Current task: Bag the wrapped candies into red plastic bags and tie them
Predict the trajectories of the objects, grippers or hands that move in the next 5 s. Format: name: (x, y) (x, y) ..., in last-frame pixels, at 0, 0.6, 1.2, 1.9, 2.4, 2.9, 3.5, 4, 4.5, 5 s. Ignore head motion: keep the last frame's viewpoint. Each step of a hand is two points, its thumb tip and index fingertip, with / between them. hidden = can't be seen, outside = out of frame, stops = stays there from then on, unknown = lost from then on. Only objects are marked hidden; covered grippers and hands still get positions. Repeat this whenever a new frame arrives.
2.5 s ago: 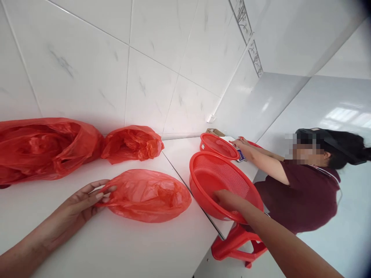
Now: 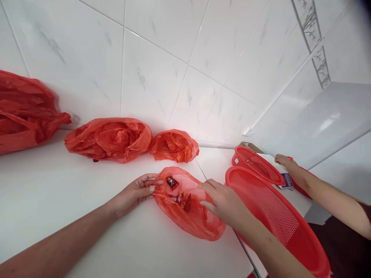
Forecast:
red plastic bag: (187, 204) (189, 206) (199, 193) (206, 217) (203, 203) (177, 186) (183, 194) (179, 204) (181, 208) (183, 207)
handful of red wrapped candies: (185, 202) (185, 202) (188, 205) (191, 209) hidden hidden hidden hidden hidden hidden
left hand: (155, 188)/(159, 176) (157, 189)/(159, 178) (187, 143)/(185, 138) (155, 217)/(157, 179) (181, 195)/(180, 193) (168, 182)/(169, 175) (172, 174)/(173, 177) (188, 185)/(184, 186) (184, 186)/(183, 188) (178, 175)/(173, 182)
right hand: (204, 201)/(200, 195) (224, 204)/(214, 203) (250, 174)/(238, 172) (236, 249)/(241, 228) unknown

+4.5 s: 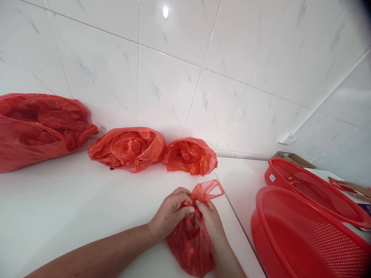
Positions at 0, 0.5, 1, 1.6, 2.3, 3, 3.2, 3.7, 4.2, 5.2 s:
red plastic bag: (191, 238) (193, 238) (194, 240) (203, 228) (212, 241) (104, 214) (47, 205) (43, 205) stops
left hand: (195, 208)/(193, 211) (187, 193)/(182, 201) (195, 208)/(189, 209) (192, 218)/(187, 222) (208, 277)/(219, 239) (94, 227)/(96, 214) (65, 214)/(55, 191) (158, 221)/(159, 199) (143, 222)/(146, 199) (199, 175)/(203, 162)
right hand: (195, 199)/(193, 202) (194, 206)/(197, 197) (198, 206)/(196, 198) (217, 196)/(215, 190) (220, 194)/(217, 192) (218, 196)/(216, 193) (219, 197)/(216, 193) (203, 196)/(200, 194) (204, 195)/(200, 193) (197, 191)/(203, 176)

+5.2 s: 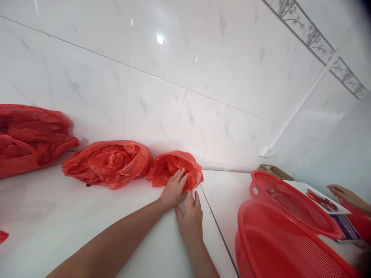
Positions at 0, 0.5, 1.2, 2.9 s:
red plastic bag: hidden (194, 182) (189, 203) (196, 221)
left hand: (184, 190)/(188, 176) (185, 186)/(186, 183) (177, 175)/(175, 171) (189, 247)/(192, 255)
right hand: (181, 209)/(188, 192) (191, 194)/(195, 190) (211, 209)/(207, 219) (197, 216)/(195, 219)

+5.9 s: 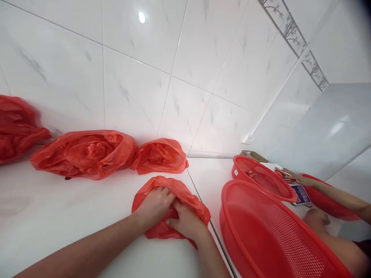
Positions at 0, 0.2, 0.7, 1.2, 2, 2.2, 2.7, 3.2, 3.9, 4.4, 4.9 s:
red plastic bag: (171, 208) (164, 203) (173, 207) (172, 209) (173, 208) (173, 207) (173, 207) (173, 207) (172, 207) (173, 206) (174, 201)
left hand: (167, 202)/(172, 202) (159, 193)/(160, 192) (164, 203)/(167, 198) unknown
right hand: (168, 223)/(165, 205) (167, 218)/(165, 212) (184, 202)/(186, 189) (182, 202)/(181, 196) (184, 200)/(182, 195) (184, 201)/(182, 193) (184, 199)/(183, 194) (183, 200)/(180, 197) (182, 200)/(179, 198) (185, 200)/(184, 196) (181, 203)/(187, 190)

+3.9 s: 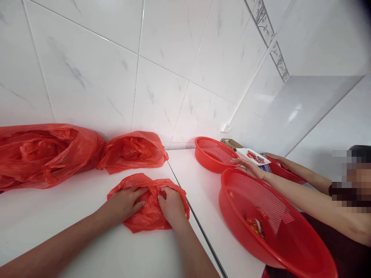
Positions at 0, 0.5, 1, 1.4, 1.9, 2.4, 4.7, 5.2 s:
red plastic bag: (151, 204) (152, 203) (152, 197) (149, 199) (148, 201) (135, 223) (125, 255) (117, 264)
left hand: (143, 199)/(150, 190) (143, 200)/(147, 190) (137, 186)/(143, 184) (121, 194)/(128, 178) (118, 195)/(119, 189) (133, 223)/(146, 216) (114, 198)/(122, 202) (108, 202)/(119, 203)
right hand: (162, 196)/(158, 194) (165, 195)/(164, 191) (160, 199)/(167, 184) (157, 202)/(167, 183) (152, 203)/(155, 187) unknown

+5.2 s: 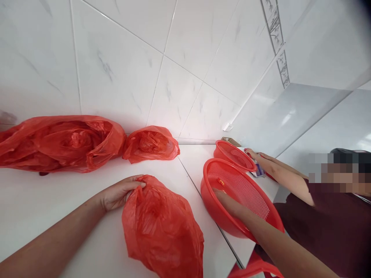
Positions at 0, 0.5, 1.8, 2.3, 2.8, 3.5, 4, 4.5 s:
red plastic bag: (162, 228) (163, 229) (170, 214) (170, 214) (164, 219) (169, 219) (174, 225) (177, 220)
handful of orange and gold wrapped candies: hidden (197, 198) (173, 207) (173, 207) (173, 207) (173, 207) (175, 216) (174, 204)
small orange wrapped candy: (221, 182) (221, 182) (221, 182) (221, 182) (221, 182) (221, 182) (149, 204) hidden
left hand: (148, 185)/(154, 186) (147, 183)/(153, 184) (146, 179)/(152, 181) (145, 180)/(152, 181) (144, 183)/(149, 184) (137, 179)/(140, 180) (126, 204)/(132, 192) (120, 173)/(116, 177)
right hand: (216, 189)/(213, 194) (204, 198)/(197, 202) unknown

